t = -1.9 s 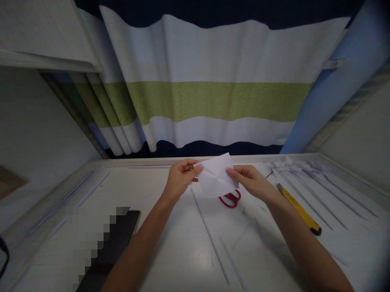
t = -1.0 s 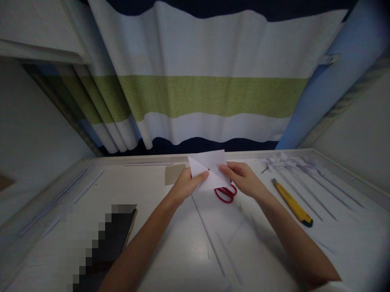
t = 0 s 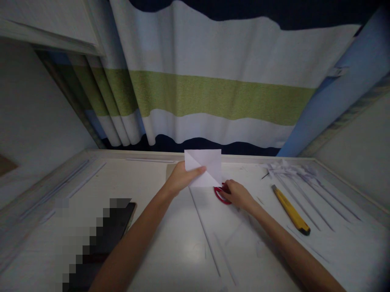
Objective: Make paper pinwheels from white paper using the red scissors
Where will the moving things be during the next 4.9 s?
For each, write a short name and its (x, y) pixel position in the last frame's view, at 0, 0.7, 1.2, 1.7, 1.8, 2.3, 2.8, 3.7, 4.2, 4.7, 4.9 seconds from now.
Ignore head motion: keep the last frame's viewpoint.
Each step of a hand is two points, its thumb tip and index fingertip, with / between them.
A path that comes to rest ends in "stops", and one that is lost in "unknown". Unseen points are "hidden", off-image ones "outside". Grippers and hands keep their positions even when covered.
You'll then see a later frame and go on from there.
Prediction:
creased white paper square: (204, 167) (185, 162) (181, 161) (188, 165) (189, 165) (189, 165) (188, 166) (189, 166) (189, 166) (193, 171) (195, 172)
red-handled scissors: (221, 191) (239, 193) (238, 214) (238, 214) (238, 214) (238, 215) (237, 217) (238, 219) stops
left hand: (206, 168)/(204, 163) (187, 162)/(185, 158) (183, 161)/(180, 155) (191, 165)/(189, 159) (191, 166)/(190, 159) (192, 166)/(190, 160) (192, 165)/(189, 159) (192, 165)/(189, 160) (192, 164)/(190, 160) (196, 167)/(194, 161) (199, 169)/(197, 163)
right hand: (222, 189)/(221, 185) (251, 201)/(228, 198) (242, 225)/(230, 219) (242, 226)/(230, 222) (242, 225)/(230, 222) (244, 225)/(230, 225) (241, 224)/(230, 230) (241, 227)/(232, 234) (242, 230)/(234, 232) (258, 241)/(237, 230) (258, 238)/(238, 232)

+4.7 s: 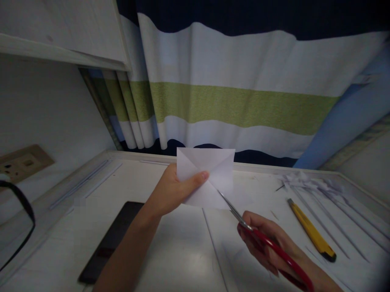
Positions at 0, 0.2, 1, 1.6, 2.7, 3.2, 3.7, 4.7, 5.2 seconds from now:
creased white paper square: (206, 176) (207, 177) (208, 178) (211, 179) (212, 181) (210, 179) (211, 179) stops
left hand: (209, 173)/(207, 166) (212, 175)/(210, 169) (212, 176)/(210, 170) (214, 177)/(215, 170) (215, 179)/(209, 174) (215, 176)/(208, 173) (210, 171)/(210, 181) (213, 174)/(213, 177) (213, 174)/(213, 176)
right hand: (273, 255)/(249, 242) (273, 252)/(249, 244) (265, 252)/(248, 244) (272, 255)/(248, 244) (255, 250)/(247, 239) (257, 241)/(245, 240) (254, 239)/(248, 240) (269, 243)/(246, 236) (249, 237)/(249, 238)

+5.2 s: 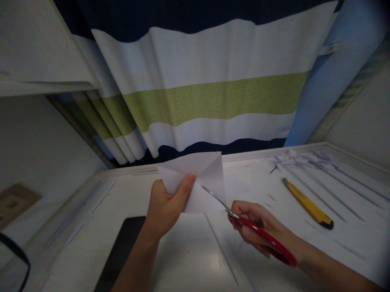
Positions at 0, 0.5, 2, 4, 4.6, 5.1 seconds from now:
creased white paper square: (195, 179) (196, 179) (201, 181) (211, 202) (215, 200) (219, 169)
red-handled scissors: (239, 219) (245, 222) (238, 217) (273, 182) (244, 186) (255, 170)
left hand: (194, 175)/(194, 178) (195, 178)/(197, 183) (196, 179)/(196, 192) (210, 196)/(208, 205) (198, 180)/(205, 199) (217, 185)/(216, 196)
right hand: (237, 229)/(240, 229) (246, 233)/(237, 231) (242, 228)/(235, 230) (264, 201)/(265, 180) (236, 204)/(244, 189) (236, 178)/(245, 173)

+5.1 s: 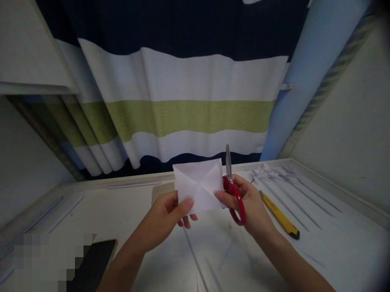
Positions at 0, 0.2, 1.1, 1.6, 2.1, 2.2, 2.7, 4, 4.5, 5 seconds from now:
creased white paper square: (199, 185) (199, 187) (196, 189) (156, 180) (124, 178) (126, 179) (127, 180) (149, 182) stops
red-handled scissors: (231, 187) (229, 186) (228, 192) (218, 208) (202, 232) (201, 234) (204, 238) (212, 238) stops
left hand: (195, 202)/(195, 214) (192, 199)/(191, 214) (209, 211)/(214, 230) (172, 194)/(187, 214) (146, 190)/(169, 212) (146, 191)/(170, 212) (149, 194)/(168, 227) (163, 199)/(179, 229) (162, 200)/(180, 226) (163, 200)/(179, 231)
right hand: (214, 195)/(223, 189) (214, 197)/(224, 190) (211, 199)/(220, 194) (215, 215)/(209, 213) (196, 248)/(197, 240) (199, 254)/(194, 249) (207, 250)/(186, 251) (208, 251)/(201, 267) stops

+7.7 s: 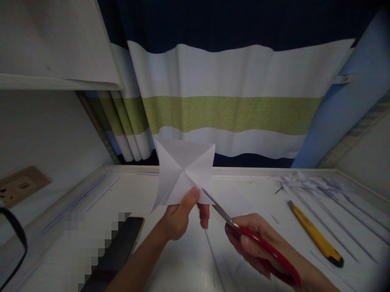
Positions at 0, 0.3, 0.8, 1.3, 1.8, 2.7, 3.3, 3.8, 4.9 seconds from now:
left hand: (195, 187)/(206, 221) (193, 187)/(205, 220) (197, 187)/(205, 222) (199, 189)/(202, 223) (201, 190)/(201, 225) (204, 190)/(202, 229) (203, 190)/(203, 228) (200, 188)/(203, 225) (205, 188)/(200, 227)
right hand: (239, 240)/(245, 257) (239, 239)/(244, 256) (240, 240)/(235, 252) (240, 246)/(237, 252) (240, 242)/(227, 248) (255, 247)/(236, 254) (246, 248)/(232, 253) (255, 242)/(239, 258) (244, 238)/(238, 250)

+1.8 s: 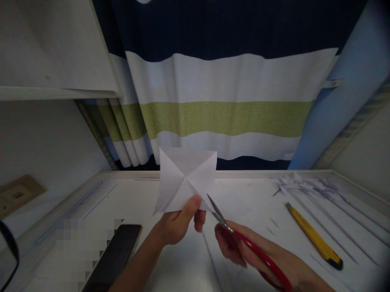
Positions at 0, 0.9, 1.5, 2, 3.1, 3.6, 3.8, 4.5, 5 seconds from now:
creased white paper square: (186, 178) (185, 178) (185, 177) (186, 174) (186, 176) (185, 175) (186, 176) (180, 172) (177, 170)
red-handled scissors: (236, 234) (239, 238) (238, 238) (240, 236) (237, 233) (237, 230) (239, 229) (242, 218) (244, 230)
left hand: (197, 195)/(198, 231) (200, 195)/(198, 235) (199, 195)/(199, 234) (195, 193)/(199, 231) (200, 193)/(197, 233) (197, 193)/(197, 229) (198, 193)/(199, 227) (194, 190)/(194, 222) (191, 187)/(194, 219)
right hand: (235, 247)/(223, 254) (248, 251)/(233, 260) (241, 253)/(229, 259) (248, 247)/(235, 263) (238, 242)/(234, 256) (237, 234)/(233, 254) (237, 233)/(235, 252) (241, 222)/(240, 240) (244, 243)/(245, 253)

